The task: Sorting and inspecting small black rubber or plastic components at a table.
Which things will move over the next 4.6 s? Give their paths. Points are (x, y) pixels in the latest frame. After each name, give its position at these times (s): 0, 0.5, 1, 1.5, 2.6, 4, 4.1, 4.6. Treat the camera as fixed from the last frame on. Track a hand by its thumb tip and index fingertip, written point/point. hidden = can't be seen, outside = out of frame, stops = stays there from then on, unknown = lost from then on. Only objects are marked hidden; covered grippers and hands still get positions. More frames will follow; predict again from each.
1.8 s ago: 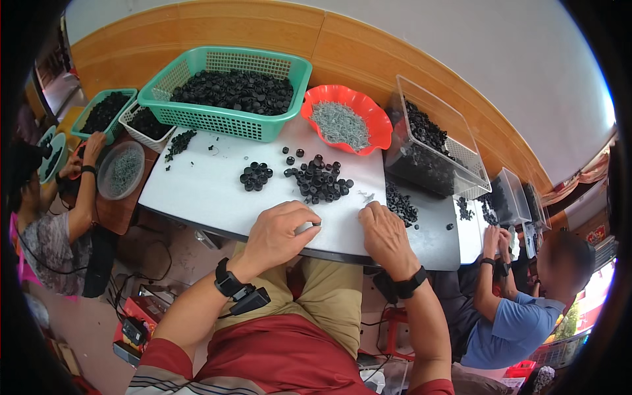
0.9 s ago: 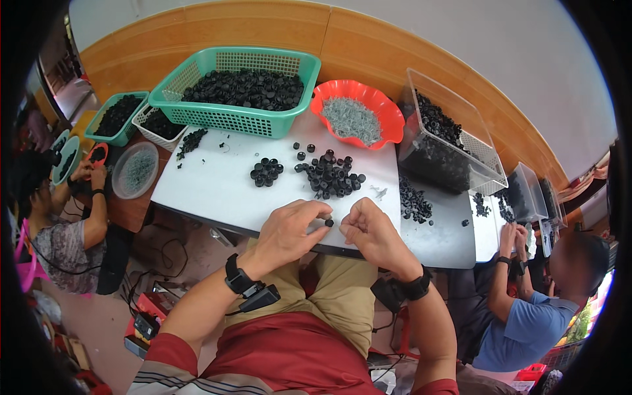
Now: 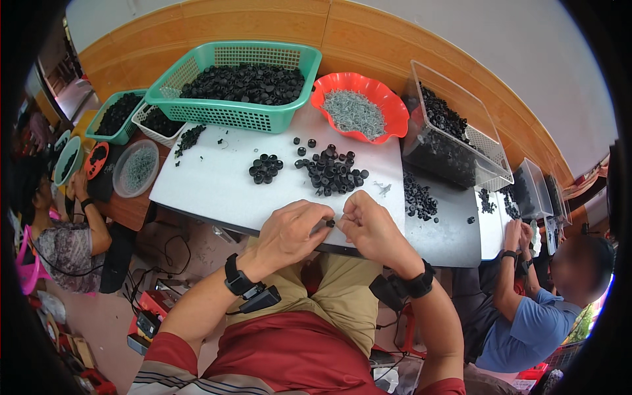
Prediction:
small black plastic insert: (330, 223) (329, 225) (330, 218) (328, 216) (329, 213) (343, 210) stops
left hand: (326, 229)/(330, 215) (328, 230)/(325, 217) (326, 226)/(334, 212) (325, 224)/(328, 210) (328, 221)/(330, 210) (335, 205)/(335, 204) (333, 204)/(335, 203) unknown
right hand: (340, 224)/(349, 215) (336, 222)/(341, 217) (338, 230)/(338, 218) (332, 230)/(333, 217) (328, 228)/(333, 214) (341, 218)/(348, 206) stops

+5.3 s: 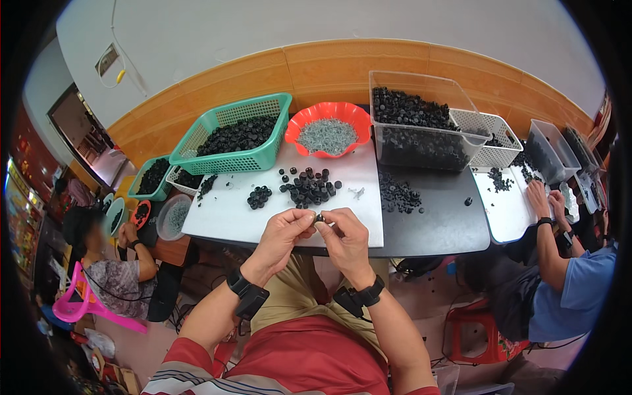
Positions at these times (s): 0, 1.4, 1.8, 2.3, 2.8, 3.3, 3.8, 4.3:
small black plastic insert: (319, 217) (319, 217) (321, 217) (329, 217) (334, 216) stops
round black plastic cap: hidden hidden hidden hidden hidden (287, 190) (279, 206) (295, 213)
left hand: (309, 216)/(313, 216) (311, 218)/(314, 214) (313, 221)/(317, 213) (285, 221)/(284, 214) (270, 212)/(268, 202) (286, 194)/(285, 186) (284, 209)/(286, 199) (297, 219)/(297, 208)
right hand: (319, 224)/(321, 214) (318, 224)/(320, 213) (321, 222)/(323, 217) (329, 222)/(329, 215) (332, 221)/(332, 216) (334, 222)/(333, 218) unknown

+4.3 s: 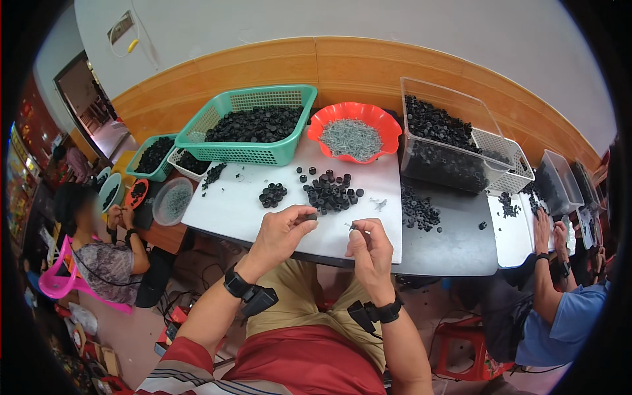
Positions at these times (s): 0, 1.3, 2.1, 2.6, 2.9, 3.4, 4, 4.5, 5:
small black plastic insert: (354, 227) (354, 230) (340, 231) (317, 226) (317, 226) (320, 228) stops
thin metal pin: (349, 224) (348, 227) (335, 229) hidden hidden hidden hidden hidden hidden
left hand: (313, 224)/(313, 211) (302, 217)/(311, 208) (298, 218)/(306, 209) (300, 222)/(308, 213) (301, 224)/(309, 214) (304, 226)/(313, 217) stops
right hand: (352, 232)/(351, 227) (352, 235)/(351, 230) (339, 235)/(342, 228) (316, 231)/(319, 220) (316, 231)/(320, 220) (317, 233)/(321, 223) stops

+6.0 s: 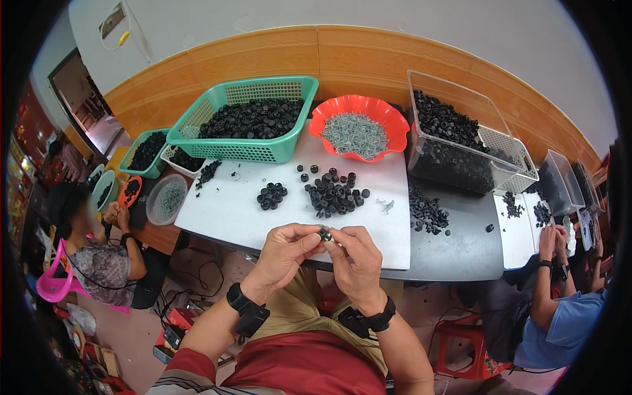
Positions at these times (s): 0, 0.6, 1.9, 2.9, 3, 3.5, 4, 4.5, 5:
round black plastic cap: (323, 234) (323, 234) (324, 233) (327, 238) (327, 238) (327, 241) (328, 243) (328, 242) (331, 247)
left hand: (313, 236)/(319, 228) (313, 237)/(319, 228) (313, 236)/(320, 226) (318, 242)/(324, 232) (318, 242)/(324, 233) (317, 244)/(324, 238) (319, 245)/(325, 241) (319, 244)/(325, 240) (323, 248)/(325, 248)
right hand: (329, 242)/(331, 228) (330, 242)/(331, 228) (329, 243)/(332, 229) (333, 248)/(335, 237) (333, 248)/(335, 237) (332, 248)/(335, 239) (329, 250)/(335, 246) (330, 250)/(337, 243) (333, 255)/(334, 238)

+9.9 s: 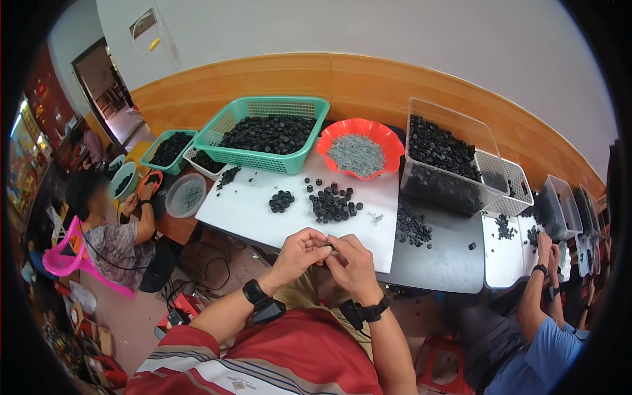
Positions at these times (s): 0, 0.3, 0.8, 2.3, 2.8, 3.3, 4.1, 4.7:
round black plastic cap: (329, 244) (323, 241) (250, 126) hidden hidden hidden hidden hidden
thin metal pin: hidden hidden hidden hidden hidden (378, 215) (328, 262) (330, 266)
left hand: (326, 247)/(326, 240) (323, 245)/(326, 238) (255, 130)/(254, 118) (317, 234)/(318, 227) (317, 235)/(318, 229) (317, 235)/(318, 228) (323, 263)/(329, 260) (327, 270)/(332, 267)
right hand: (329, 255)/(330, 237) (331, 256)/(334, 236) (333, 253)/(335, 240) (383, 216)/(379, 207) (384, 216)/(382, 211) (382, 217)/(378, 213) (329, 270)/(331, 262) (336, 271)/(328, 269)

